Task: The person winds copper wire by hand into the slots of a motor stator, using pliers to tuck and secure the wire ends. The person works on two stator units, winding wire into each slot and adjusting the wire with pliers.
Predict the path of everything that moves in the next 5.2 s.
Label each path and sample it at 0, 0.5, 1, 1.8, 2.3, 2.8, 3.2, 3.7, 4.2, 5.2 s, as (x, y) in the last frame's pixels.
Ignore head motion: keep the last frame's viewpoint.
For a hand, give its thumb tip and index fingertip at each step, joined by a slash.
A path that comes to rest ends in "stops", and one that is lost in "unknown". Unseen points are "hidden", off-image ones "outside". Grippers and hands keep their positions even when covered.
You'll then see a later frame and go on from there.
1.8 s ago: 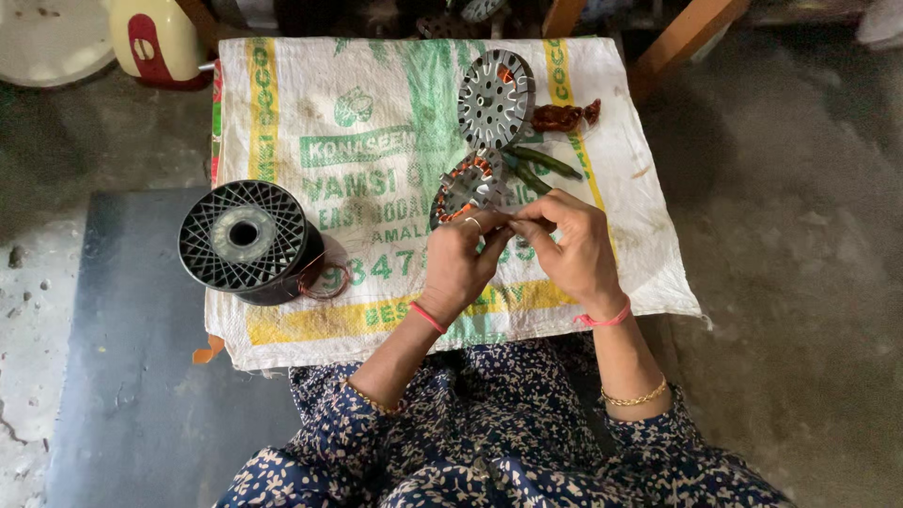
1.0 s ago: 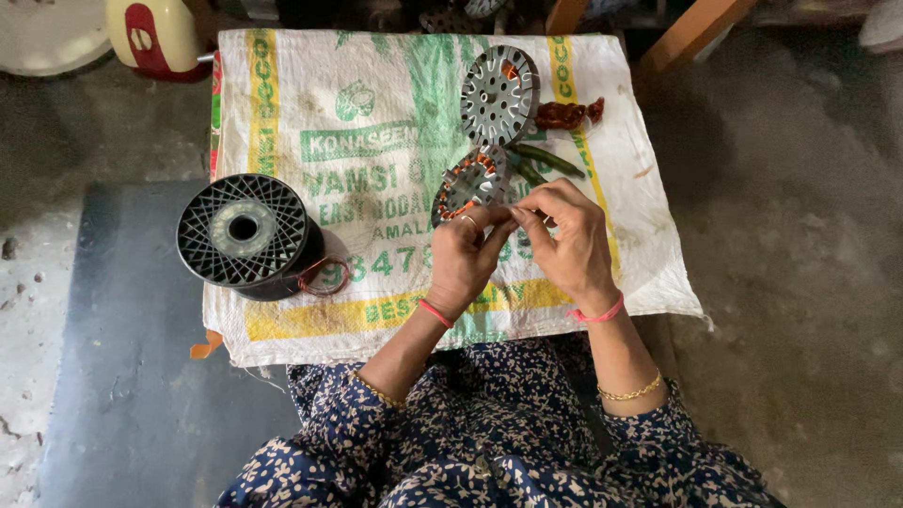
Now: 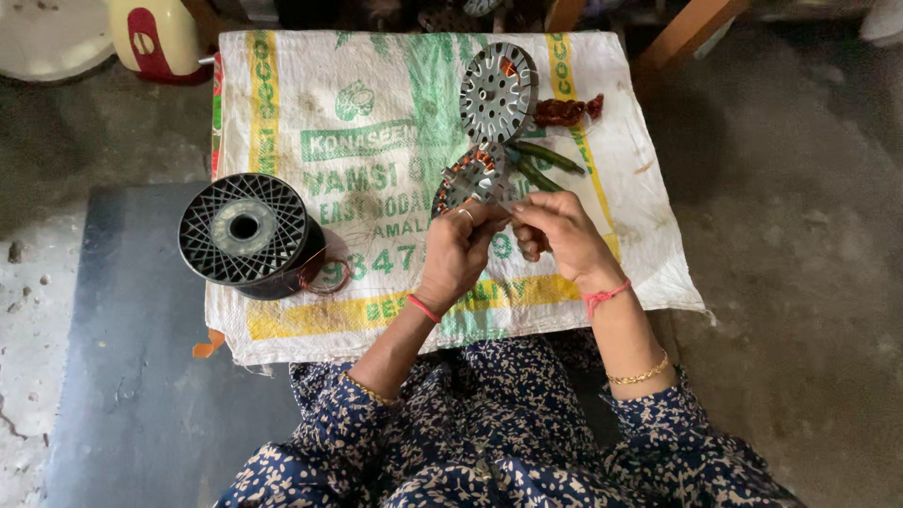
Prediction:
left hand: (498, 223)/(503, 217) (496, 223)/(499, 216) (497, 223)/(501, 216) (491, 226)/(495, 219) (492, 224)/(497, 215) (492, 225)/(497, 216) (491, 220)/(498, 213) (491, 221)/(496, 212) (493, 224)/(501, 215) (324, 260)/(313, 262)
right hand: (515, 205)/(511, 224) (514, 218)/(507, 207) (512, 210)/(515, 227) (510, 216)/(516, 211) (526, 204)/(521, 214) (512, 218)/(525, 218) (517, 214)/(522, 207) (509, 221)/(514, 207) (521, 205)/(521, 227) (522, 225)/(513, 223)

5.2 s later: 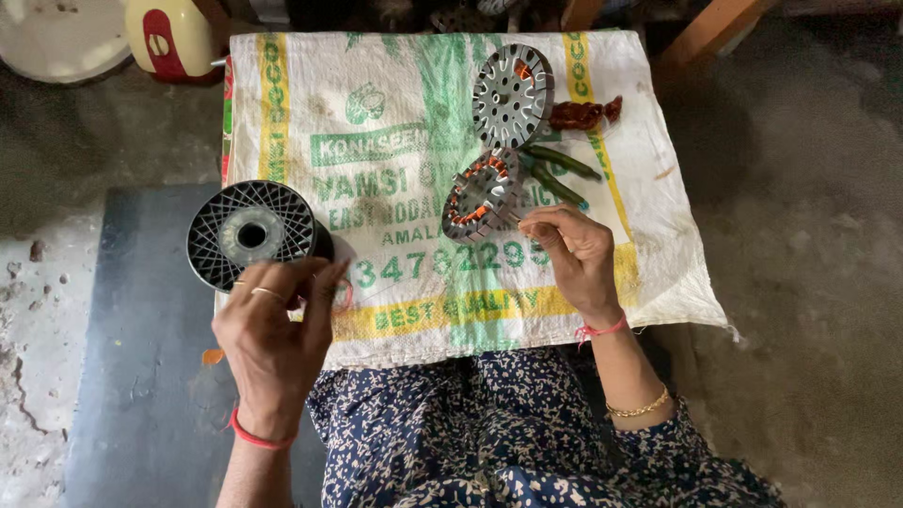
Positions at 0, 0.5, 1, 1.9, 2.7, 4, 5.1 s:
thin copper wire with coiled loop: (339, 294) (317, 308) (334, 306) (347, 311) stops
left hand: (333, 265)/(321, 267) (457, 253)/(418, 201) (490, 362)/(490, 349) (476, 367)/(507, 347) (543, 323)/(538, 211) (467, 170)/(472, 180) (449, 150)/(451, 162)
right hand: (535, 228)/(525, 225) (497, 207)/(491, 202) (535, 246)/(526, 243) (496, 268)/(503, 247) (509, 232)/(512, 204) (529, 192)/(534, 186) (522, 190)/(534, 178)

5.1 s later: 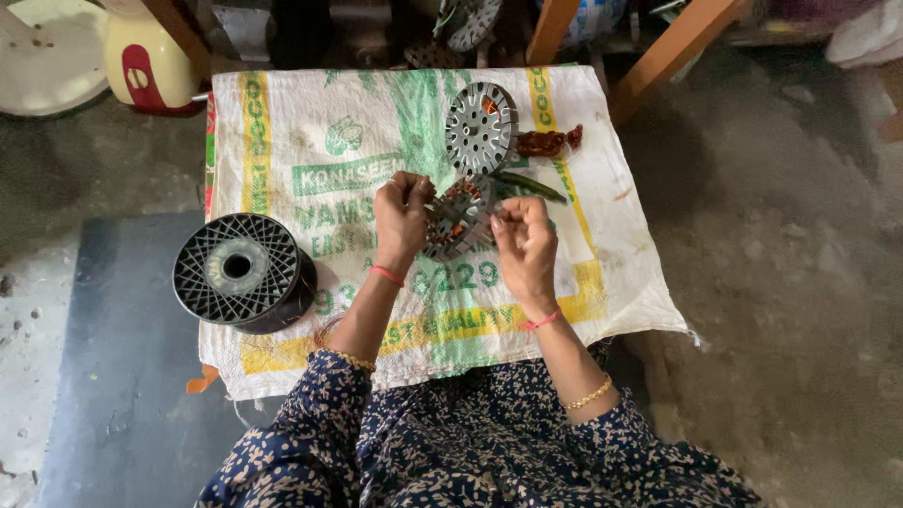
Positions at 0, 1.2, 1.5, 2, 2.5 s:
motor stator with ring of copper windings: (459, 216) (456, 229) (468, 222) (525, 195) (456, 188)
black plastic wire spool: (244, 272) (244, 272) (248, 276) (370, 218) (416, 226)
thin copper wire with coiled loop: (330, 334) (331, 336) (355, 328) (377, 310) (395, 300)
left hand: (424, 180)/(426, 191) (284, 288)/(305, 281) (220, 258)/(162, 257) (332, 193)/(324, 180) (370, 188)/(389, 183)
right hand: (492, 217)/(502, 205) (461, 243)/(456, 215) (479, 246)/(476, 201) (540, 233)/(543, 170) (461, 217)/(466, 168)

